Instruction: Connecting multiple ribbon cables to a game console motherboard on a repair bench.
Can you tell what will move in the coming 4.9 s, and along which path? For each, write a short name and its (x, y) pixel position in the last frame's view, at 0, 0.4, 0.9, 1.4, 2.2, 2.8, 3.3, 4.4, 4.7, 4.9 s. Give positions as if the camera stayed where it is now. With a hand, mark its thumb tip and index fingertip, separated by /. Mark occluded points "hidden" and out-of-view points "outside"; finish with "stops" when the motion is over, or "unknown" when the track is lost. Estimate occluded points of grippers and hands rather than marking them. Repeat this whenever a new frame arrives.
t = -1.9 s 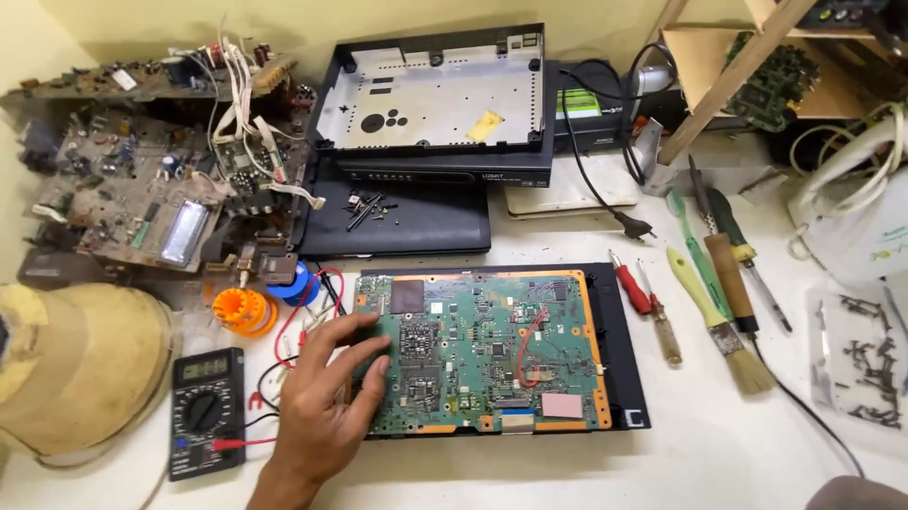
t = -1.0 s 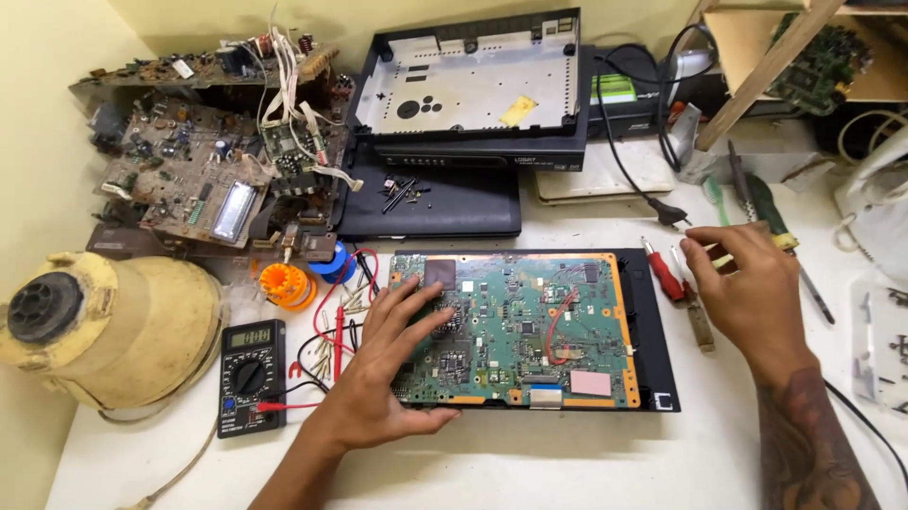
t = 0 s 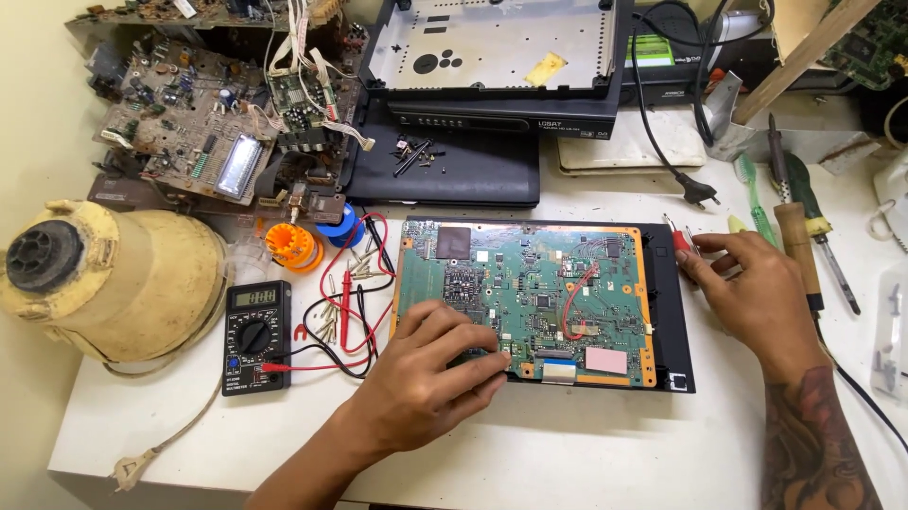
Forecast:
left hand: (506, 374)/(504, 359) (511, 368)/(506, 362) (511, 373)/(503, 365) (496, 362)/(495, 340) (541, 359)/(541, 346) (535, 368)/(541, 352) (537, 366)/(536, 356) (541, 353)/(543, 338) stops
right hand: (686, 255)/(693, 239) (683, 257)/(692, 239) (673, 279)/(681, 251) (564, 398)/(568, 355) (557, 391)/(569, 356) (557, 387)/(565, 358) (555, 385)/(564, 363) (547, 394)/(553, 367) (551, 395)/(552, 376) (548, 403)/(549, 386)

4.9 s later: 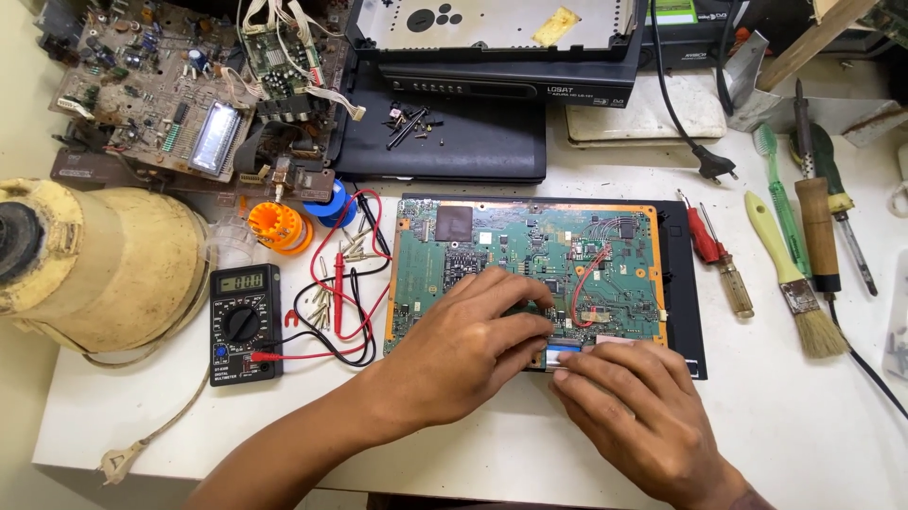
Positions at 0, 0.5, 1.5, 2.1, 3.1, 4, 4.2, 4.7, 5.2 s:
white ribbon cable with blue tip: (558, 357) (558, 361) (561, 377) (560, 370) (558, 360) stops
left hand: (547, 345)/(550, 332) (549, 346)/(552, 333) (560, 350)/(549, 337) (558, 345)/(552, 337) (544, 365)/(547, 348) (538, 359)/(539, 344) (538, 359)/(539, 344) (538, 363)/(542, 346) (549, 373)/(544, 348)
right hand: (557, 396)/(559, 379) (555, 395)/(566, 381) (568, 396)/(581, 386) (565, 383)/(576, 367) (558, 380)/(563, 358) (557, 376)/(561, 356) (558, 375)/(561, 355) (560, 374)/(562, 352) (562, 374)/(573, 354)

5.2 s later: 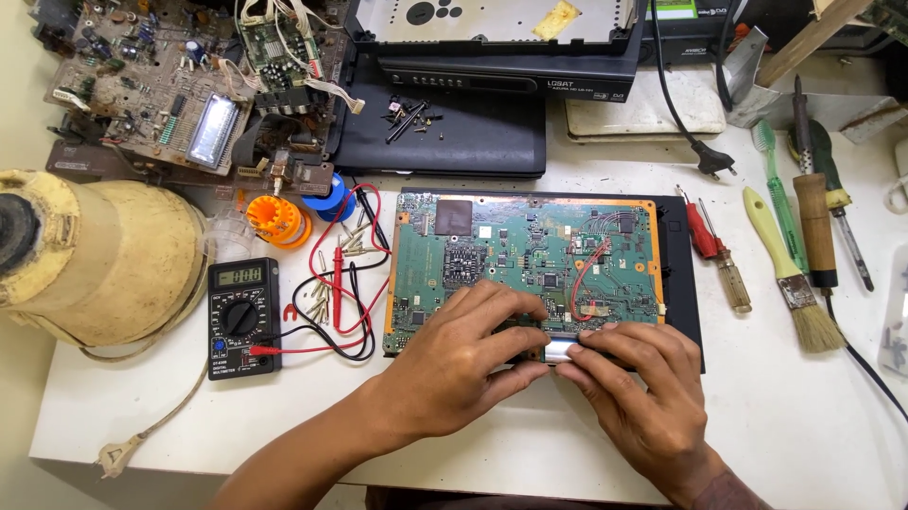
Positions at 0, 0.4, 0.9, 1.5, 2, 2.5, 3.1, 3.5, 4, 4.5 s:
left hand: (549, 367)/(543, 342) (554, 368)/(540, 349) (555, 364)/(547, 342) (554, 364)/(551, 342) (554, 359)/(555, 337) (564, 392)/(560, 331) (422, 338)/(406, 195) (443, 403)/(452, 226) (439, 380)/(448, 216) (446, 373)/(446, 213)
right hand: (562, 369)/(572, 348) (561, 368)/(582, 355) (566, 365)/(579, 335) (565, 365)/(573, 335) (565, 365)/(571, 338) (726, 281)/(739, 258) (698, 194)/(697, 181) (690, 202)/(691, 189) (695, 202)/(695, 190) (676, 307)/(671, 290)

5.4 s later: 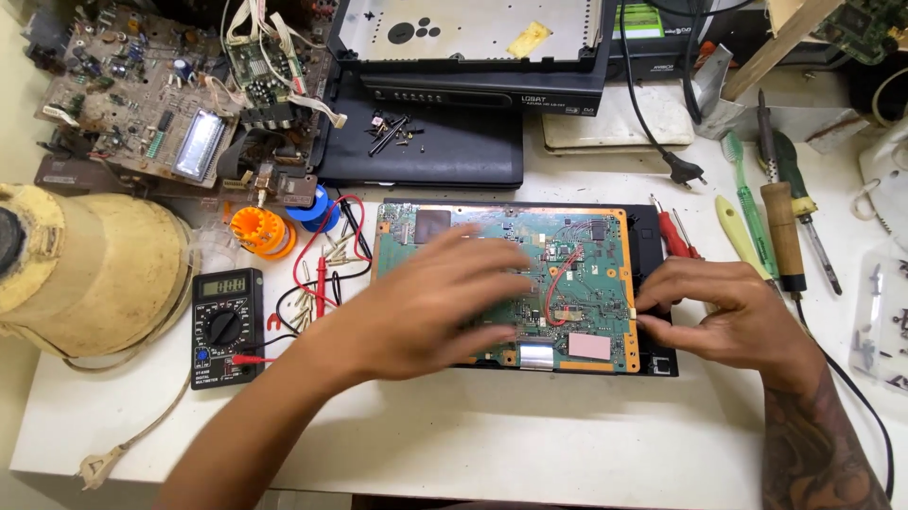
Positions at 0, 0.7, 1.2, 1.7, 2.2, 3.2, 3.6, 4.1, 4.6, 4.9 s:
left hand: (518, 337)/(535, 277) (623, 288)/(627, 301) (596, 288)/(645, 295) (592, 288)/(630, 300) (603, 286)/(634, 297) (514, 383)/(526, 332) (524, 347)/(530, 324) (540, 345)/(529, 337) (544, 335)/(528, 336) (535, 336)/(531, 327)
right hand: (636, 326)/(632, 313) (640, 316)/(647, 311) (643, 327)/(642, 316) (643, 323)/(646, 318) (656, 317)/(662, 314) (620, 357)/(616, 320) (545, 398)/(550, 358) (552, 396)/(562, 373) (552, 388)/(560, 368) (551, 381)/(556, 360)

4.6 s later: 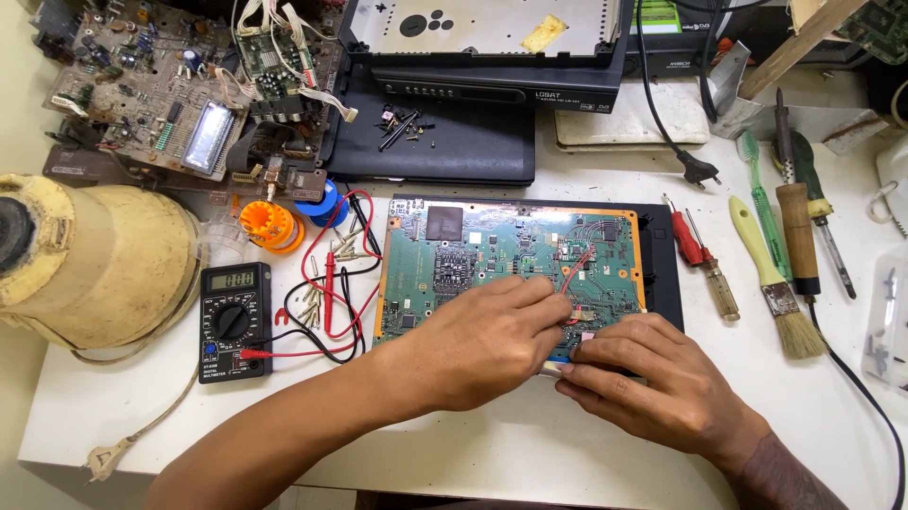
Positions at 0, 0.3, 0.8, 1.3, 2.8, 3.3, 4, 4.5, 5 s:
left hand: (554, 335)/(536, 337) (545, 336)/(540, 327) (520, 371)/(529, 354) (519, 371)/(534, 356) (516, 377)/(532, 361) (517, 375)/(533, 358) (519, 381)/(535, 362) (524, 391)/(535, 377) (520, 383)/(541, 372)
right hand: (561, 389)/(570, 369) (560, 382)/(566, 361) (555, 379)/(562, 359) (557, 375)/(559, 358) (555, 375)/(568, 355) (554, 375)/(572, 360) (557, 370)/(567, 352) (556, 368)/(561, 341) (549, 375)/(557, 341)

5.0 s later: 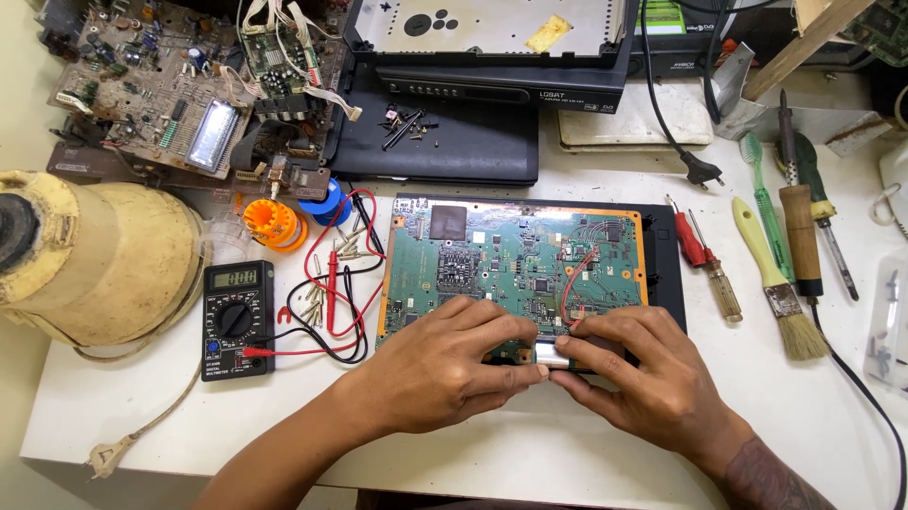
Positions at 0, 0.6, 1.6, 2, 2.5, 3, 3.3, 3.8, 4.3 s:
left hand: (524, 383)/(545, 372) (523, 384)/(547, 373) (525, 383)/(545, 372) (523, 384)/(547, 371) (524, 387)/(543, 373) (526, 388)/(541, 374) (524, 385)/(538, 360) (522, 370)/(537, 344) (532, 370)/(533, 344)

